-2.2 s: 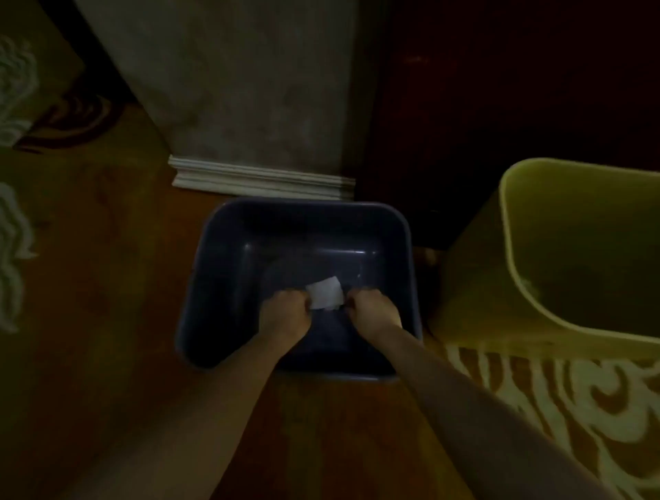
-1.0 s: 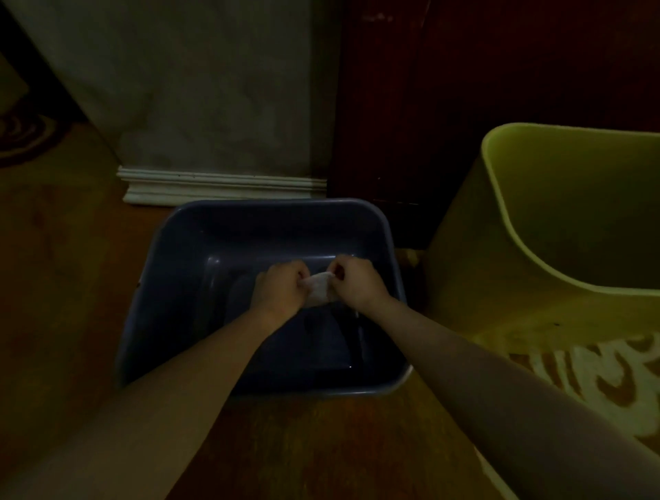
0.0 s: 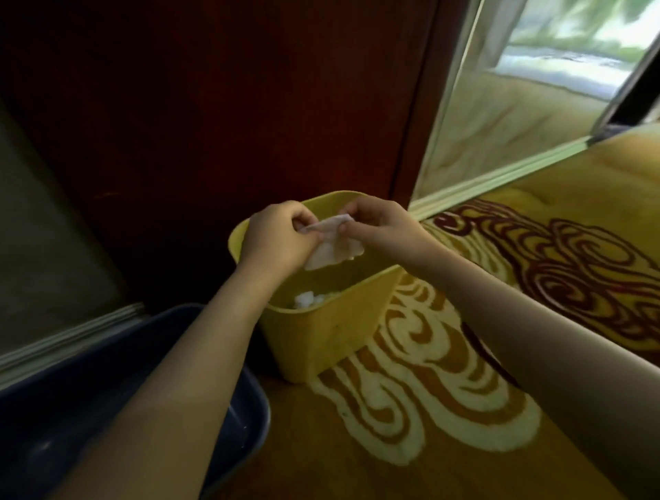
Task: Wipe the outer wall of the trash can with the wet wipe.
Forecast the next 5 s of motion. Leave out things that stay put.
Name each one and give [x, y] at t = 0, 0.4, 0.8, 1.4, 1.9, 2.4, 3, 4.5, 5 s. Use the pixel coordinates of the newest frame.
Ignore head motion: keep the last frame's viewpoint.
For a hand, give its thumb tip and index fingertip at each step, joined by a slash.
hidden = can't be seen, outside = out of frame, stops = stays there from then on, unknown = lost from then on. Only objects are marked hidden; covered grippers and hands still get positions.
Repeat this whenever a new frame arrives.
white wet wipe: [332, 242] [407, 274] [410, 330] [433, 259] [380, 248] [406, 337] [452, 311] [435, 367] [430, 341]
yellow plastic trash can: [320, 294] [320, 294] [344, 298] [394, 319] [388, 311] [386, 313] [382, 312] [401, 311] [399, 311]
left hand: [322, 224]/[320, 221] [399, 262]/[394, 251] [355, 284]/[357, 274] [368, 242]/[363, 231] [359, 238]/[360, 233] [359, 243]/[359, 236] [361, 242]/[359, 234] [379, 248]/[375, 237] [379, 248]/[374, 236]
right hand: [339, 225]/[336, 225] [417, 259]/[406, 259] [417, 318]/[410, 321] [451, 254]/[440, 245] [363, 271]/[366, 241] [396, 372]/[400, 342] [453, 319]/[454, 309] [438, 372]/[436, 362] [445, 336]/[426, 330]

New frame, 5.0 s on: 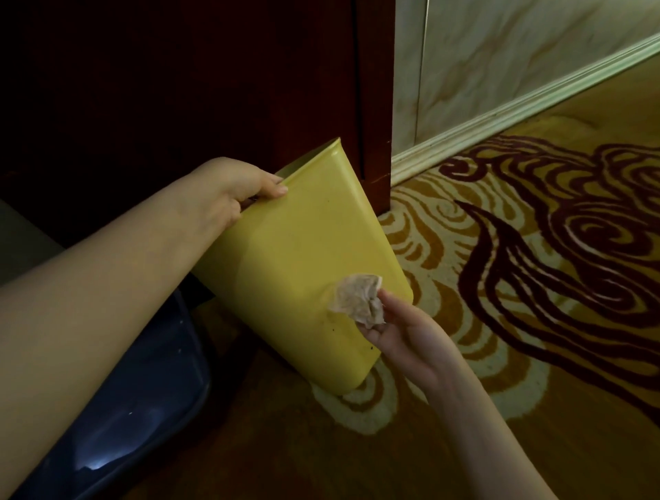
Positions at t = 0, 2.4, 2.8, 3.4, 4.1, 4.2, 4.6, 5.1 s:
white wet wipe: [358, 299] [396, 338] [367, 323] [352, 351] [453, 236] [444, 221] [358, 233] [366, 232]
yellow plastic trash can: [306, 266] hidden hidden [304, 264] [346, 228] [351, 231] [337, 257] [328, 280]
right hand: [376, 292]/[354, 287] [397, 347]/[397, 344] [374, 333]/[372, 326] [355, 359]/[355, 354] [453, 249]/[461, 238] [444, 235]/[451, 222] [368, 244]/[367, 236] [374, 238]/[372, 229]

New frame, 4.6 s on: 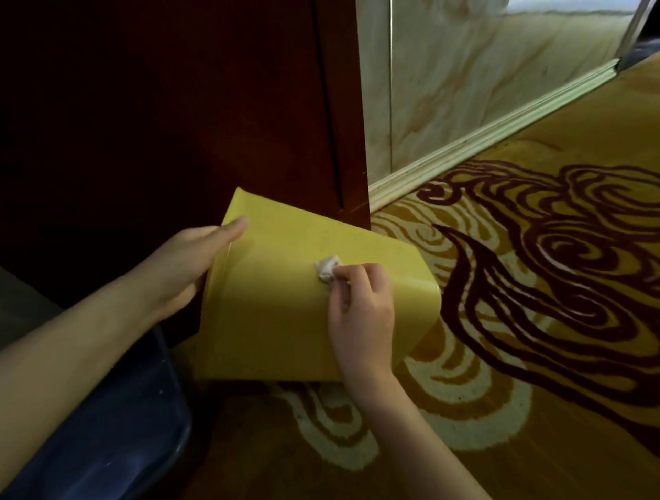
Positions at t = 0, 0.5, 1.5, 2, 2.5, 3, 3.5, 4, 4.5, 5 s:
white wet wipe: [328, 269] [334, 268] [255, 270] [435, 282] [455, 348] [362, 278] [295, 300] [395, 355] [284, 235] [416, 347]
yellow plastic trash can: [307, 294] [300, 317] [291, 332] [293, 324] [297, 315] [268, 314] [266, 333] [279, 334] [299, 320] [298, 324]
left hand: [250, 227]/[259, 236] [244, 267]/[255, 274] [213, 312]/[228, 296] [218, 303]/[232, 288] [219, 291]/[235, 275] [189, 312]/[209, 291] [224, 260]/[236, 269] [233, 254]/[244, 268] [253, 260]/[263, 274] [250, 262]/[258, 282]
right hand: [338, 279]/[337, 272] [342, 274]/[340, 265] [270, 275]/[266, 267] [449, 290]/[447, 282] [463, 357]/[463, 349] [365, 292]/[365, 281] [300, 305]/[296, 298] [400, 359]/[397, 359] [292, 241]/[290, 240] [422, 352]/[421, 350]

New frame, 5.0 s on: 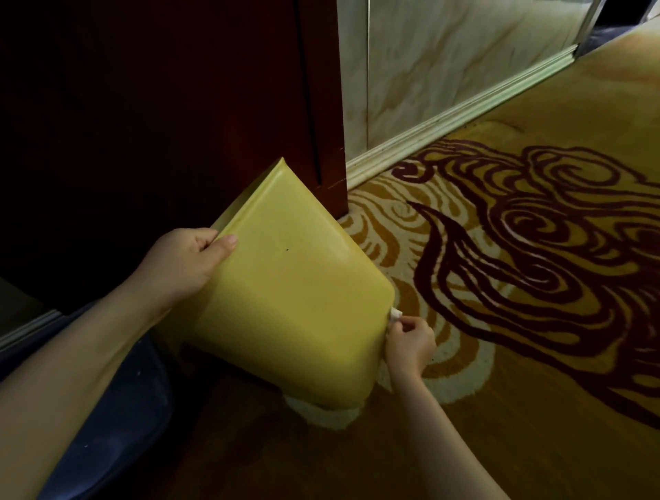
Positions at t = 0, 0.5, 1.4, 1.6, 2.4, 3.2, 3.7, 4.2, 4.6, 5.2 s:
white wet wipe: [395, 314] [339, 298] [299, 289] [301, 288] [390, 313] [377, 354] [373, 314] [362, 359] [387, 305] [392, 384]
right hand: [400, 319]/[399, 317] [348, 297]/[335, 289] [313, 280]/[313, 277] [291, 297]/[307, 283] [396, 311]/[392, 310] [383, 357]/[383, 357] [377, 311]/[377, 315] [370, 363]/[369, 365] [391, 308]/[393, 298] [393, 387]/[392, 377]

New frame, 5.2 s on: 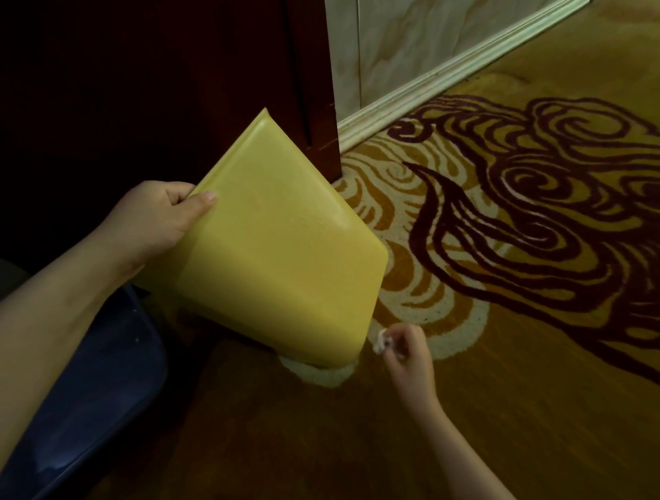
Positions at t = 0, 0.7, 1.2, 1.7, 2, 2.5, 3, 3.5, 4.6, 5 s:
white wet wipe: [383, 341] [364, 260] [293, 284] [306, 212] [336, 306] [292, 287] [352, 260] [387, 299] [384, 274] [360, 214]
yellow plastic trash can: [270, 247] [267, 247] [264, 246] [265, 247] [263, 248] [265, 248] [259, 246] [264, 246] [257, 241] [234, 229]
left hand: [214, 187]/[225, 204] [214, 188]/[223, 208] [207, 187]/[217, 210] [213, 187]/[221, 207] [208, 187]/[217, 209] [210, 190]/[217, 209] [211, 196]/[212, 174] [231, 152]/[227, 159] [240, 111]/[237, 114] [136, 218]/[155, 205]
right hand: [385, 345]/[383, 335] [362, 261]/[366, 256] [301, 284]/[293, 275] [321, 213]/[311, 203] [346, 304]/[337, 303] [304, 281]/[296, 281] [357, 260]/[353, 258] [385, 299]/[385, 293] [389, 271]/[384, 261] [358, 215]/[365, 200]

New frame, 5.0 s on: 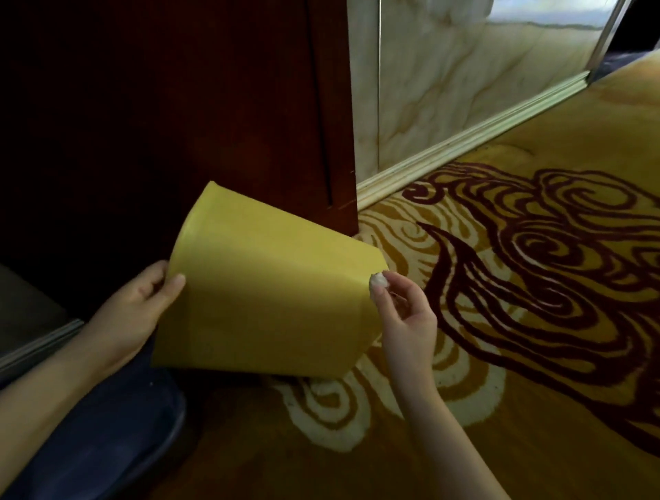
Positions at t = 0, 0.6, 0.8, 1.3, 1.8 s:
white wet wipe: [378, 280] [311, 275] [351, 289] [398, 287] [417, 274]
yellow plastic trash can: [265, 289] [277, 294] [282, 294] [283, 292] [303, 285]
left hand: [183, 277]/[201, 266] [220, 253]/[234, 245] [219, 256]/[232, 247] [213, 254]/[220, 242] [247, 252]/[249, 230]
right hand: [376, 282]/[384, 267] [310, 275]/[312, 264] [351, 290]/[353, 283] [401, 287]/[404, 282] [416, 273]/[420, 268]

